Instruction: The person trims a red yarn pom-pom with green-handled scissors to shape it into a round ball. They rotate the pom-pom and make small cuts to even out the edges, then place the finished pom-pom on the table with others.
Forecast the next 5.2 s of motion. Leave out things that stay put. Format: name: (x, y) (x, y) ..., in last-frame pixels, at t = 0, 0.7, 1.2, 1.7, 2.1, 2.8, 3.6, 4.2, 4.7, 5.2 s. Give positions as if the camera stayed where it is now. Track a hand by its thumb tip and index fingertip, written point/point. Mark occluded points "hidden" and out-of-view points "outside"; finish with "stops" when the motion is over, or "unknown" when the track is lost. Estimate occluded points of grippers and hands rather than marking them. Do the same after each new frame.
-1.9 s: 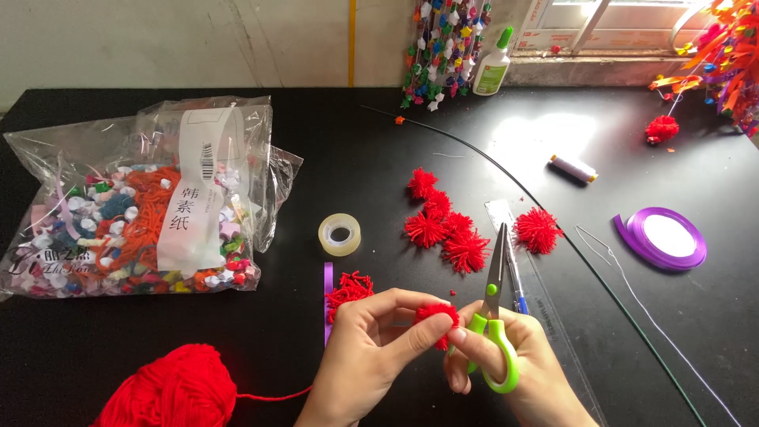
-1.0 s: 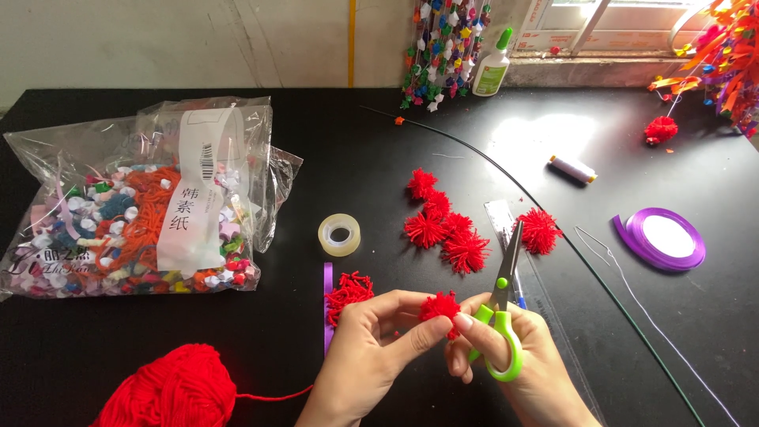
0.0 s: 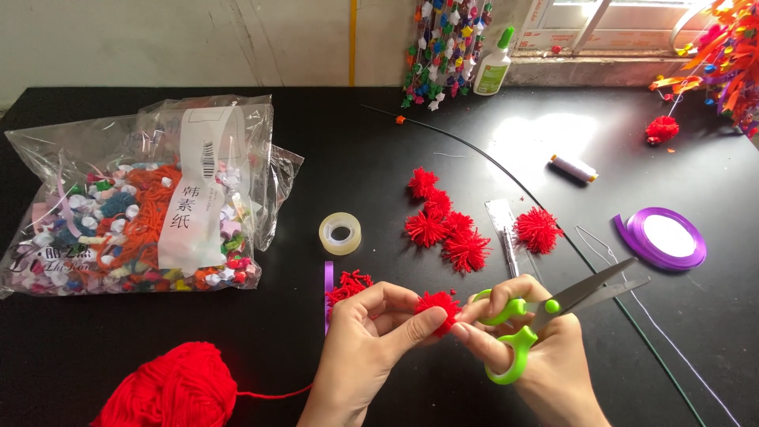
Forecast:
red yarn pom-pom: (438, 313) (443, 311) (450, 317) (443, 311) (439, 321) (450, 329) (451, 315) (443, 312) stops
green-handled scissors: (540, 317) (553, 297) (539, 300) (556, 308) (532, 321) (540, 310) (552, 311) (555, 295) (529, 316) (542, 317)
left hand: (443, 317)/(426, 310) (443, 318)/(429, 311) (448, 327)/(436, 318) (441, 315)/(430, 311) (443, 319)/(433, 320) (452, 321)/(441, 323) (470, 337)/(453, 298) (455, 325)/(444, 292) (445, 311)/(438, 304) (454, 331)/(448, 304)
right hand: (455, 333)/(492, 316) (474, 306)/(502, 296) (465, 322)/(494, 312) (474, 323)/(505, 313) (456, 330)/(492, 318) (465, 322)/(496, 309) (473, 314)/(509, 311) (506, 300)/(499, 305) (451, 332)/(471, 320) (458, 327)/(482, 318)

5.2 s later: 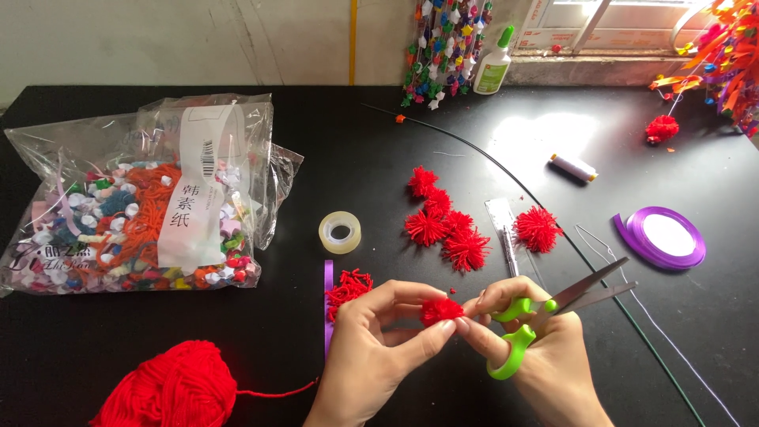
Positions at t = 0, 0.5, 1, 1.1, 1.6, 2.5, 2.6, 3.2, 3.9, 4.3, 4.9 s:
red yarn pom-pom: (441, 314) (435, 300) (425, 291) (426, 291) (434, 303) (428, 314) (425, 315) (421, 332) (409, 331) (402, 331) (396, 333)
green-handled scissors: (541, 314) (539, 344) (482, 372) (480, 371) (478, 370) (493, 342) (483, 352) (469, 374) (458, 372) stops
left hand: (453, 328)/(447, 301) (429, 299)/(427, 270) (420, 291)/(415, 256) (421, 292)/(416, 258) (432, 303)/(422, 261) (420, 301)/(421, 260) (420, 302)/(419, 257) (428, 332)/(412, 259) (424, 332)/(407, 264) (417, 332)/(401, 264) (409, 332)/(397, 262)
right hand: (458, 324)/(481, 315) (563, 372)/(505, 385) (522, 410)/outside (524, 412)/outside (521, 414)/(456, 422) (500, 377)/(452, 389) (487, 393)/(449, 410) outside (442, 422)/outside (443, 418)/outside (438, 426)/outside

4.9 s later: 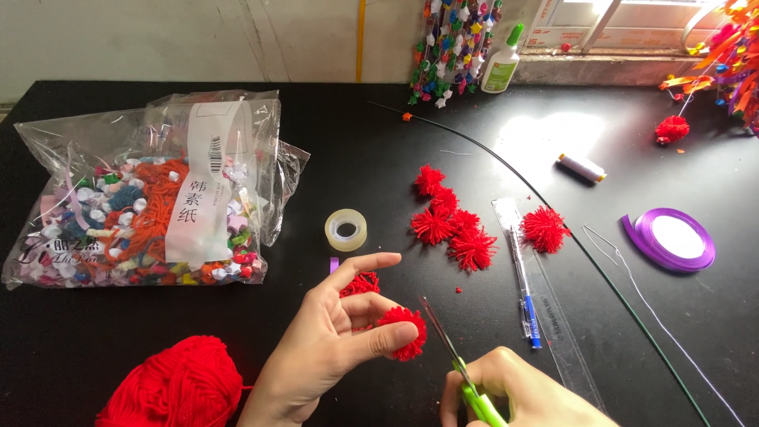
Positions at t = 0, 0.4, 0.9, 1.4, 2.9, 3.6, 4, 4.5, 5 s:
red yarn pom-pom: (402, 333) (413, 316) (407, 302) (427, 301) (455, 310) (461, 303) (454, 300) (458, 300) (462, 298)
green-handled scissors: (463, 372) (480, 354) (527, 307) (499, 351) (489, 353) stops
left hand: (415, 332)/(403, 262) (422, 342)/(416, 285) (411, 295)/(421, 284) (439, 325)/(433, 286) (456, 328)/(446, 304) (442, 300)/(441, 301) (460, 312)/(451, 290) (442, 295)/(441, 293) (450, 309)/(445, 303)
right hand: outside (472, 407)/(454, 410) (483, 350)/(479, 314) (513, 396)/(504, 361) (466, 303)/(465, 313) (467, 301)/(459, 293) (466, 300)/(467, 303) (463, 303)/(461, 294) (475, 294)/(476, 299)

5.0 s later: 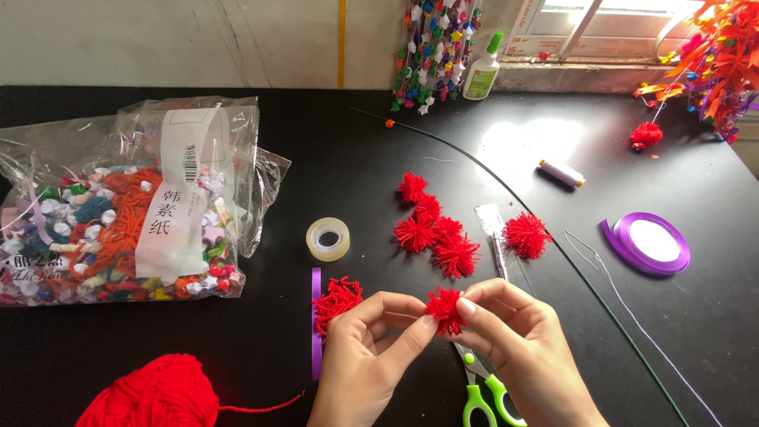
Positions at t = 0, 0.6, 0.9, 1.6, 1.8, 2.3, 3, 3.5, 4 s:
left hand: (434, 323)/(430, 316) (443, 323)/(432, 298) (437, 320)/(435, 305) (441, 326)/(438, 302) (436, 323)/(432, 310) (440, 329)/(424, 297) (448, 332)/(438, 311) (455, 338)/(435, 310) (440, 323)/(438, 318)
right hand: (460, 305)/(461, 311) (467, 301)/(471, 306) (455, 310)/(455, 314) (449, 322)/(447, 313) (453, 319)/(451, 312) (445, 333)/(441, 303) (460, 312)/(443, 287) (449, 320)/(445, 296) (443, 328)/(445, 295)

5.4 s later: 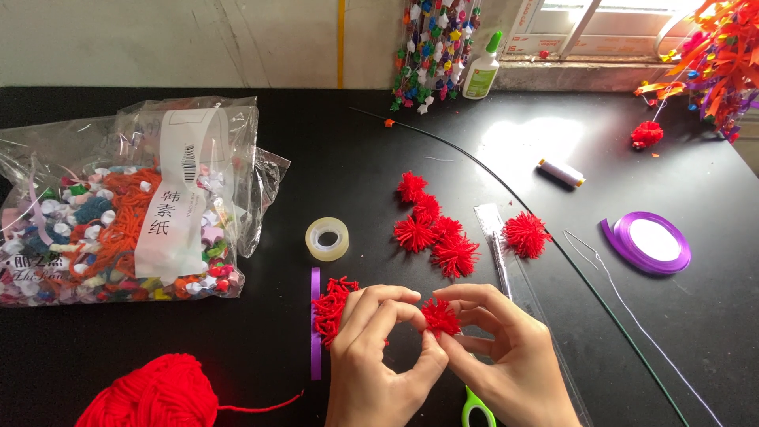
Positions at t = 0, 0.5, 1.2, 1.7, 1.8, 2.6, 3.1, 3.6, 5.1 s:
left hand: (428, 335)/(421, 331) (424, 335)/(421, 332) (421, 326)/(421, 334) (425, 321)/(427, 317) (427, 318)/(429, 316) (429, 319)/(433, 316) (439, 330)/(427, 308) (438, 332)/(437, 319) (440, 321)/(424, 307)
right hand: (433, 336)/(436, 306) (429, 338)/(435, 313) (429, 336)/(435, 310) (449, 324)/(451, 291) (458, 319)/(458, 309) (455, 321)/(454, 321) (456, 320)/(463, 307) (453, 320)/(454, 321) (455, 314)/(453, 311)

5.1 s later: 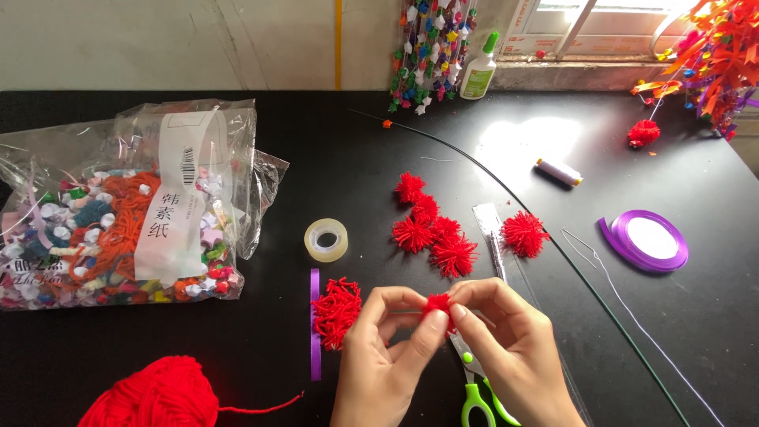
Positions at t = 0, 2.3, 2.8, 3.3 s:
red yarn pom-pom: (440, 312) (461, 202) stops

